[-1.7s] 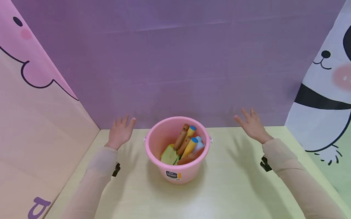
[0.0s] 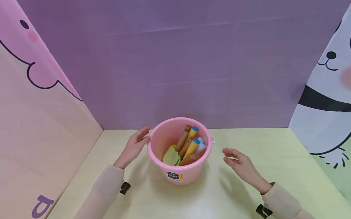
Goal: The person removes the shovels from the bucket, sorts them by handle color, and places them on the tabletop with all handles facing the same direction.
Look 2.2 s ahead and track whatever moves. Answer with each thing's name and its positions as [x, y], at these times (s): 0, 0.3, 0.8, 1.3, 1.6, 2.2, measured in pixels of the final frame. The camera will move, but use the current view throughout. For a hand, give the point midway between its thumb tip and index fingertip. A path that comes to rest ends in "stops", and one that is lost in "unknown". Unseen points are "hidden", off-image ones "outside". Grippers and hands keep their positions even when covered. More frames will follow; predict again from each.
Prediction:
right hand: [217, 153] [216, 157] [213, 158] [213, 146] [208, 136] [200, 133]

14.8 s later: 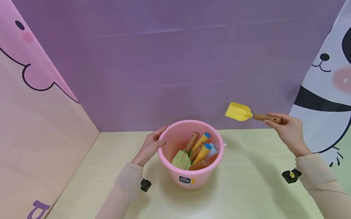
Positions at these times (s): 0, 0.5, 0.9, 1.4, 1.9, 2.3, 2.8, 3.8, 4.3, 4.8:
yellow shovel with wooden handle: [254, 116] [268, 120] [280, 127] [288, 137] [288, 141] [287, 143] stops
right hand: [258, 118] [271, 122] [282, 130] [288, 139] [286, 142] [285, 144] [286, 146] [282, 150] stops

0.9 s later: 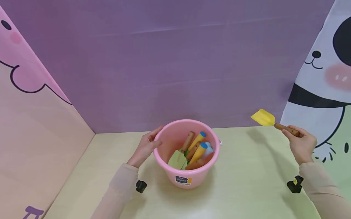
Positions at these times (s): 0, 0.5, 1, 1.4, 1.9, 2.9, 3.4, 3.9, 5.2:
yellow shovel with wooden handle: [275, 125] [282, 134] [282, 138] [281, 140] [280, 140] stops
right hand: [277, 127] [283, 136] [280, 139] [280, 141] [281, 143] [277, 147] [278, 147] [278, 146] [258, 123]

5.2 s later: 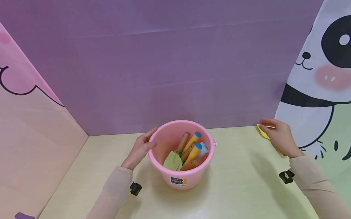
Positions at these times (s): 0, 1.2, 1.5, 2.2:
right hand: [252, 123] [207, 133] [195, 132] [182, 131]

